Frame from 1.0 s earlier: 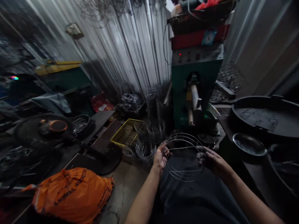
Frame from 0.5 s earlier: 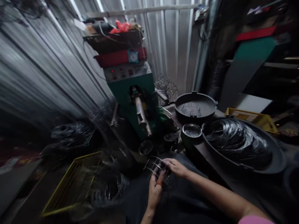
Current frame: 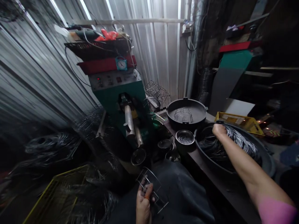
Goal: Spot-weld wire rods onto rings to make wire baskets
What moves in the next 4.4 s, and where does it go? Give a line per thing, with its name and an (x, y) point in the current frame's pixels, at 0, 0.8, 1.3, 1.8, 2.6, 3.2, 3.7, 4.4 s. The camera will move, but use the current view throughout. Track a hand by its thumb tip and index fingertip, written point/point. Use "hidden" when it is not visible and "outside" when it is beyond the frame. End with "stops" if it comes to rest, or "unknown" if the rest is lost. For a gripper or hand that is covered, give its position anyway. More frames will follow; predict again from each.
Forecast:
round wire basket frame: (152, 190) (140, 186) (137, 187) (131, 186) (127, 194) (131, 166) (131, 159) (133, 157)
large wire loop: hidden (180, 141) (150, 176) (151, 168) (149, 169) (144, 163) (143, 155) (143, 151)
left hand: (151, 184)/(145, 176) (132, 173)/(138, 173) (133, 177)/(136, 175) (132, 185)/(134, 179) (127, 189)/(128, 185) (135, 164)/(135, 162) (134, 156)/(134, 155) (134, 152)/(134, 151)
right hand: (214, 129)/(216, 129) (188, 135)/(186, 133) (155, 169)/(155, 171) (153, 154)/(152, 153) (153, 151)/(152, 150) (149, 152)/(148, 152) (147, 145)/(146, 146) (146, 142)/(146, 143)

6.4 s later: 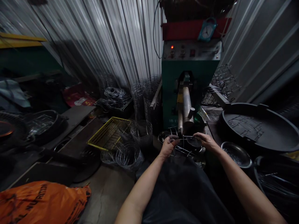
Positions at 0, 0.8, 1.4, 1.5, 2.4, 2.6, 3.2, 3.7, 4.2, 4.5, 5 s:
round wire basket frame: (177, 143) (177, 144) (177, 144) (178, 145) (177, 144) (177, 144) (176, 143) (177, 142) (177, 143) (177, 143) (176, 161)
large wire loop: (188, 143) (187, 143) (188, 143) (188, 144) (188, 143) (188, 142) (188, 139) (188, 138) (188, 139) (188, 139) (195, 154)
left hand: (179, 140)/(178, 138) (180, 139)/(177, 137) (179, 138)/(178, 137) (179, 138)/(178, 137) (179, 137)/(177, 137) (179, 136)/(177, 137) (179, 134)/(177, 135) (179, 132)/(177, 133) (179, 132)/(177, 134) (178, 132)/(178, 133) (170, 150)/(171, 148)
right hand: (195, 138)/(193, 138) (195, 137)/(193, 136) (196, 137)/(193, 136) (197, 137)/(194, 135) (195, 141)/(193, 140) (195, 140)/(193, 140) (195, 138)/(193, 138) (194, 136)/(192, 136) (194, 136)/(193, 136) (194, 136)/(193, 136) (210, 164)/(207, 162)

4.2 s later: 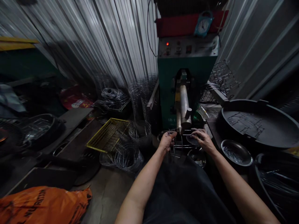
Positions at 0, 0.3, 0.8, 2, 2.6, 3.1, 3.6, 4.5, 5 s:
round wire basket frame: (176, 143) (176, 143) (175, 162) (167, 171) (169, 153) (175, 146) (176, 144) stops
large wire loop: (186, 139) (187, 139) (194, 155) (187, 163) (183, 151) (186, 143) (187, 140) stops
left hand: (178, 132)/(176, 134) (176, 132)/(176, 133) (168, 151)/(169, 149) (168, 170)/(166, 161) (173, 152)/(170, 147) (177, 143)/(174, 140) (178, 140)/(175, 137) stops
right hand: (193, 135)/(191, 135) (193, 136)/(191, 135) (210, 164)/(207, 162) (202, 158)/(204, 150) (187, 148)/(189, 149) (188, 139)/(191, 141) (189, 135)/(190, 137) (188, 133)/(190, 135) (190, 137)/(191, 133)

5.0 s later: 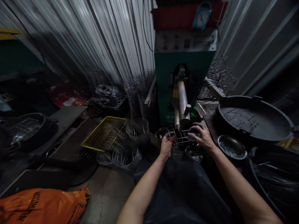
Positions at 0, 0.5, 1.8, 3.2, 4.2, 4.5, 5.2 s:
round wire basket frame: (175, 141) (175, 140) (176, 140) (171, 193) (177, 209) (176, 209) (182, 193)
large wire loop: (185, 135) (185, 134) (185, 135) (174, 158) (177, 169) (177, 168) (180, 156)
left hand: (176, 135)/(173, 133) (176, 134)/(172, 135) (175, 128)/(172, 130) (168, 155)/(169, 145) (167, 150)/(167, 151) (167, 149)/(168, 150) (171, 142)/(175, 137)
right hand: (188, 134)/(189, 129) (187, 136)/(191, 137) (184, 129)/(188, 130) (188, 158)/(184, 147) (188, 154)/(186, 155) (185, 151)/(183, 151) (188, 142)/(184, 140)

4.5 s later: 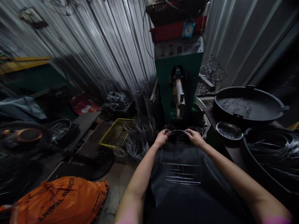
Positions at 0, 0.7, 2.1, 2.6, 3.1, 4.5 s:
round wire basket frame: (181, 174) (185, 164) (186, 155) (185, 157) (185, 157) (179, 160)
large wire loop: (180, 146) (182, 137) (183, 132) (182, 132) (182, 132) (182, 137)
left hand: (171, 132)/(172, 133) (174, 127)/(177, 124) (174, 123)/(177, 120) (173, 125)/(177, 119) (171, 125)/(176, 119) (158, 145)/(167, 149)
right hand: (186, 132)/(184, 133) (187, 126)/(185, 126) unknown

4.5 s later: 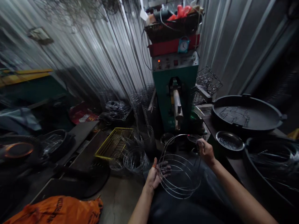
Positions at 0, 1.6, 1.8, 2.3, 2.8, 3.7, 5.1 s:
round wire basket frame: (178, 176) (174, 176) (174, 169) (171, 165) (170, 164) (171, 166) (168, 143)
large wire loop: (181, 149) (189, 167) (185, 155) (181, 148) (179, 148) (181, 151) (177, 132)
short wire rod: hidden hidden (215, 145) (184, 146) (182, 145) (183, 148) (180, 131)
left hand: (156, 159)/(166, 163) (176, 187)/(173, 181) (177, 176)/(174, 173) (178, 169)/(176, 166) (175, 169)/(173, 167) (176, 172)/(174, 170) (174, 145)/(173, 146)

